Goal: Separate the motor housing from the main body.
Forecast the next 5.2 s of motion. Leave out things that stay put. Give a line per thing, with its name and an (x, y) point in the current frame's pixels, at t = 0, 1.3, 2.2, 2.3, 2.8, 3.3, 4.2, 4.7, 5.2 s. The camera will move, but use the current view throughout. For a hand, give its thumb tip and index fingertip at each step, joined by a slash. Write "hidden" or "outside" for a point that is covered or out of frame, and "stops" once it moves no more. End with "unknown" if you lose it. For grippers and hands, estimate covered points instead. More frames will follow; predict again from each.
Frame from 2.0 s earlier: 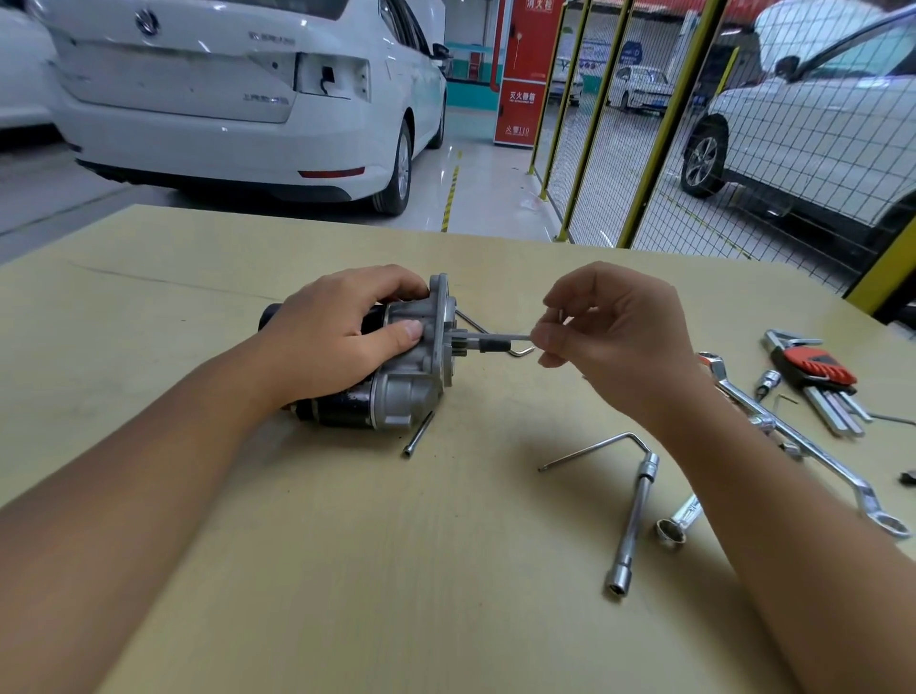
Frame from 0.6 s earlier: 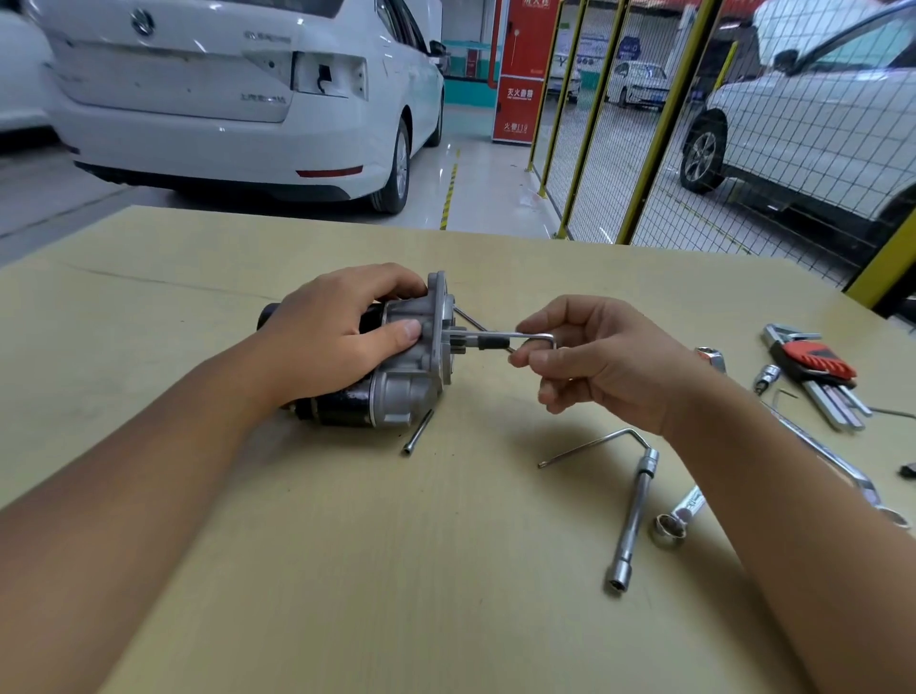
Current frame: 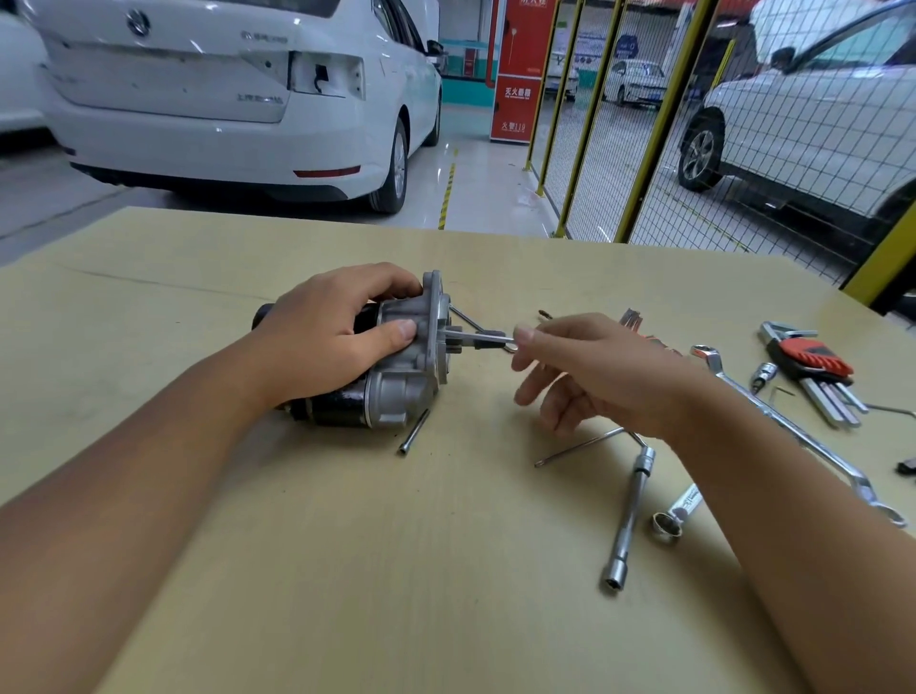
right hand: (513, 335)/(519, 371) (525, 321)/(554, 340) (537, 316)/(538, 374) (532, 333)/(541, 373) (534, 326)/(544, 339) (537, 332)/(549, 305) (533, 334)/(533, 337) (528, 341)/(532, 347) (536, 333)/(550, 315)

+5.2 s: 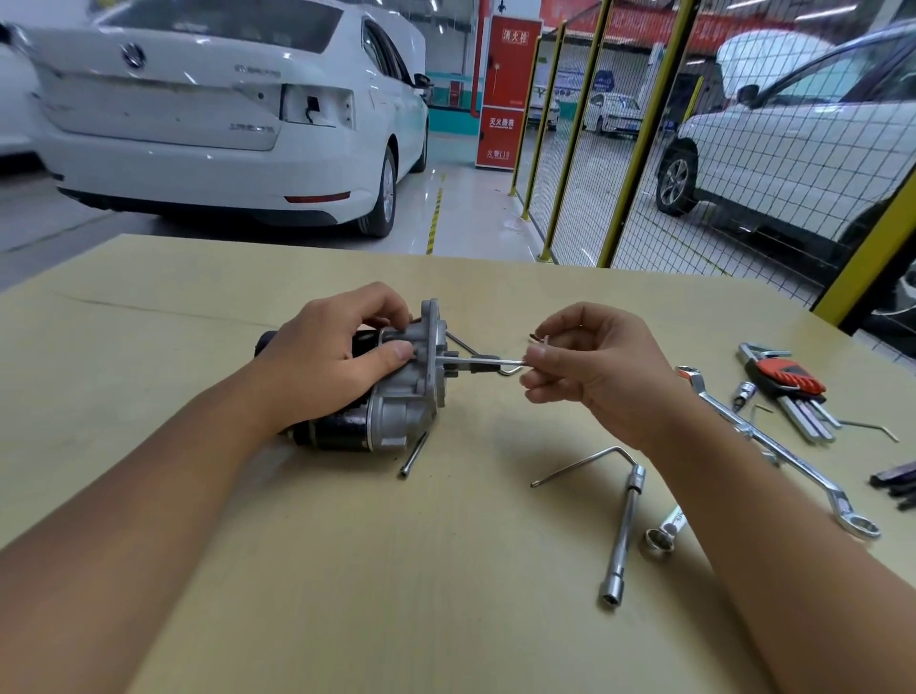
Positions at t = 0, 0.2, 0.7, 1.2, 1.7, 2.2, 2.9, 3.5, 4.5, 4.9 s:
silver L-shaped hex key: (492, 362) (493, 360) (489, 360) (486, 362) (475, 364) (459, 361) (458, 362) (457, 361) (458, 361) (470, 362)
left hand: (409, 344)/(408, 325) (406, 352)/(401, 338) (410, 351)/(403, 337) (411, 349)/(411, 324) (411, 351)/(412, 323) (410, 347)/(415, 319) (407, 340)/(418, 316) stops
right hand: (528, 358)/(540, 341) (538, 323)/(532, 353) (511, 352)/(507, 377) (497, 368)/(502, 363) (480, 365)/(487, 364) (466, 354)/(471, 361) (461, 352)/(471, 357) (466, 347)/(476, 355) (467, 352)/(482, 362) (458, 363)/(480, 359)

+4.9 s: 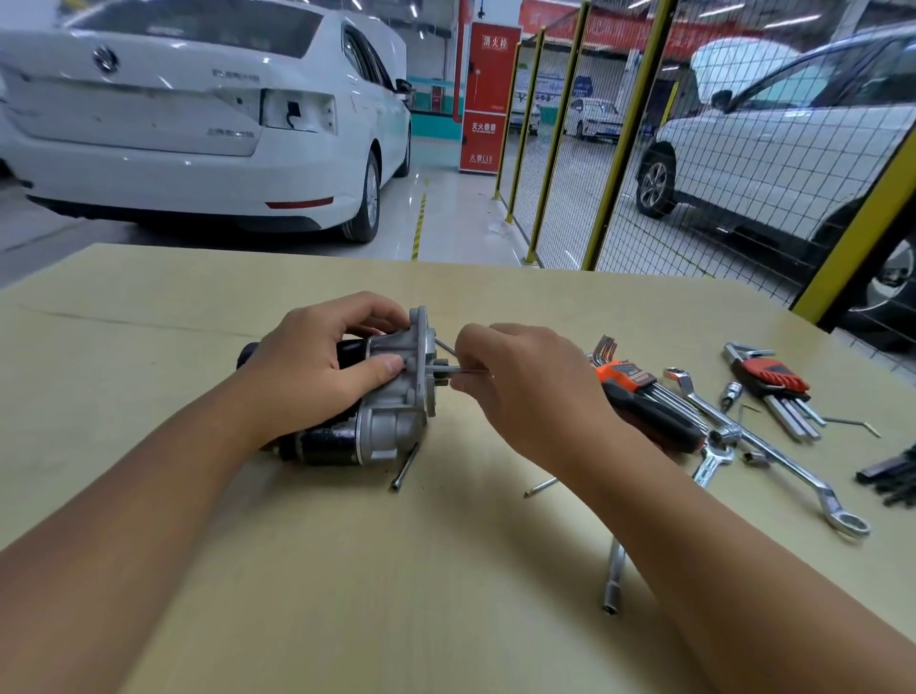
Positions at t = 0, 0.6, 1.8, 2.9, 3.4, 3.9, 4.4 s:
right hand: (449, 372)/(470, 367) (451, 363)/(462, 361) (450, 368)/(455, 364) (446, 363)/(452, 365) (466, 359)/(474, 365) stops

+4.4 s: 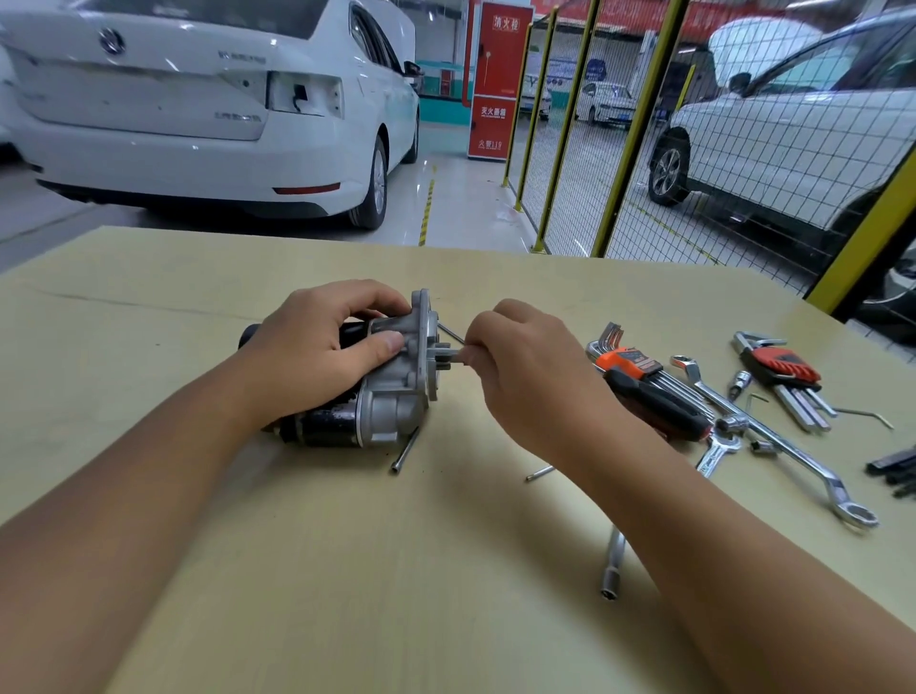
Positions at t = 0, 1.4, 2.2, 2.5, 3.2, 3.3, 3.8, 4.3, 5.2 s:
silver L-shaped hex key: (455, 352) (462, 353) (457, 355) (447, 353) (452, 341) (451, 348) (450, 355) (451, 352) (465, 369)
right hand: (464, 343)/(474, 352) (466, 338)/(476, 344) (458, 356)/(472, 356) (459, 343)/(464, 357) (464, 337)/(460, 347) (459, 345)/(456, 354) (458, 349)/(454, 360) (460, 344)/(450, 350) (451, 369)/(429, 341)

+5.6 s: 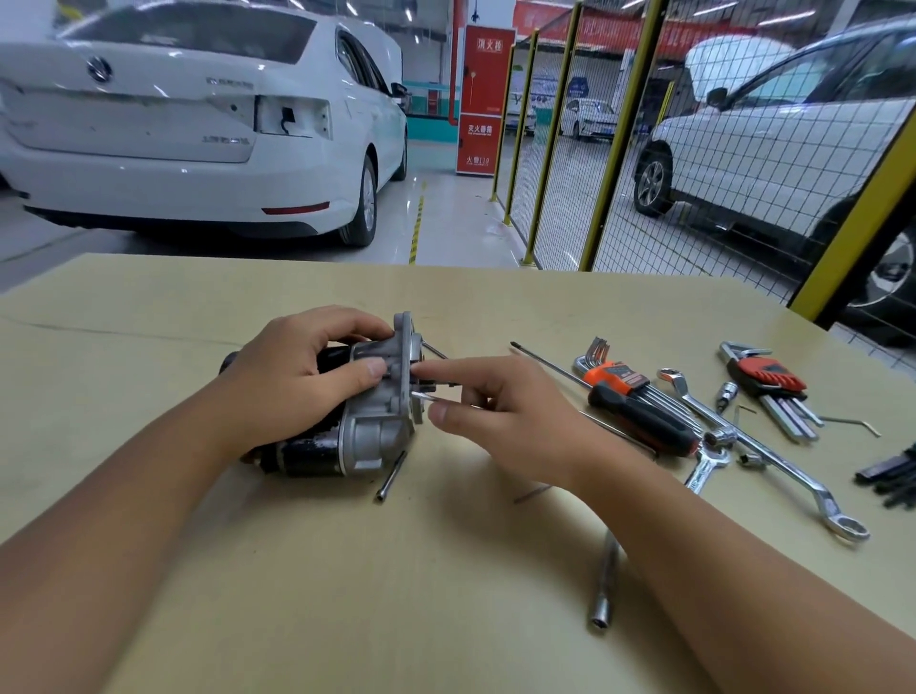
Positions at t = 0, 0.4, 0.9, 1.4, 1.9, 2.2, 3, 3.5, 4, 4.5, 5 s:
silver L-shaped hex key: (449, 402) (443, 404) (450, 404) (450, 403) (447, 402) (447, 403) (442, 391) (459, 373) (424, 367) (463, 371) (459, 373)
right hand: (434, 402)/(412, 364) (433, 407)/(412, 366) (430, 405)/(410, 363) (428, 404)/(412, 366) (431, 403)/(412, 363) (431, 403)/(412, 365) (435, 393)/(419, 383) (430, 367)/(420, 374) (435, 361)/(448, 385) (429, 364)/(437, 383) (424, 361)/(428, 375)

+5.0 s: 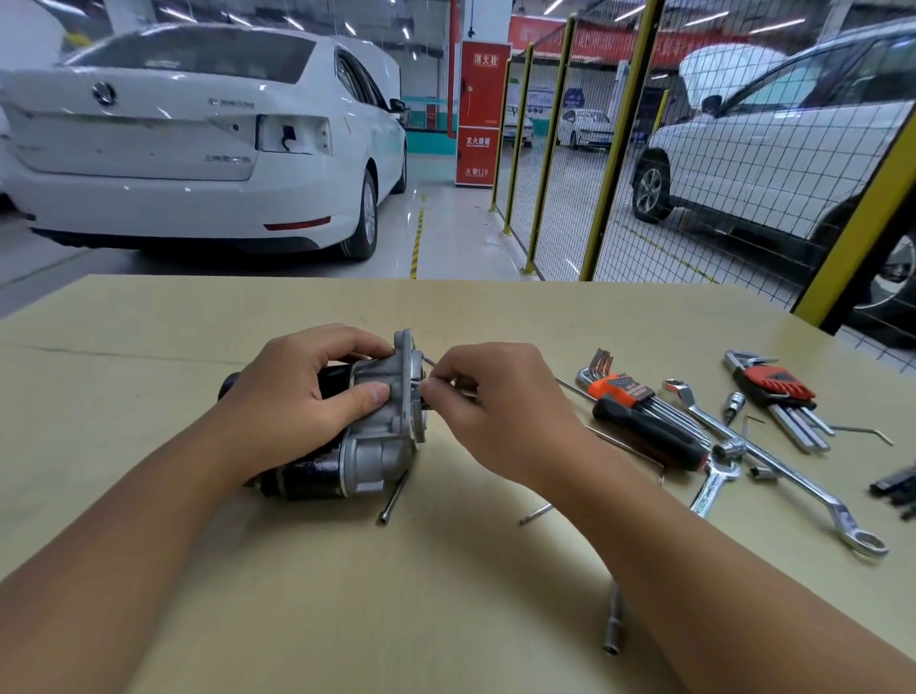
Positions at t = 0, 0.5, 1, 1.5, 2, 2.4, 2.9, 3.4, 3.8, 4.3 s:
silver L-shaped hex key: (461, 389) (463, 395) (458, 395) (425, 388) (440, 393) (442, 389) (443, 391) (433, 391) stops
left hand: (388, 389)/(396, 359) (391, 387)/(397, 357) (386, 384)/(396, 351) (386, 376)/(396, 348) (380, 379)/(396, 352) (377, 371)/(395, 343) (376, 372)/(393, 352) (378, 378)/(394, 352) (371, 365)/(392, 352) (378, 375)/(393, 353)
right hand: (425, 378)/(430, 392) (427, 387)/(429, 400) (430, 389)/(437, 410) (432, 375)/(439, 382) (467, 388)/(457, 396) (449, 381)/(457, 396) (440, 385)/(454, 396) (442, 376)/(453, 395) (447, 371)/(450, 388) (446, 383)/(445, 396)

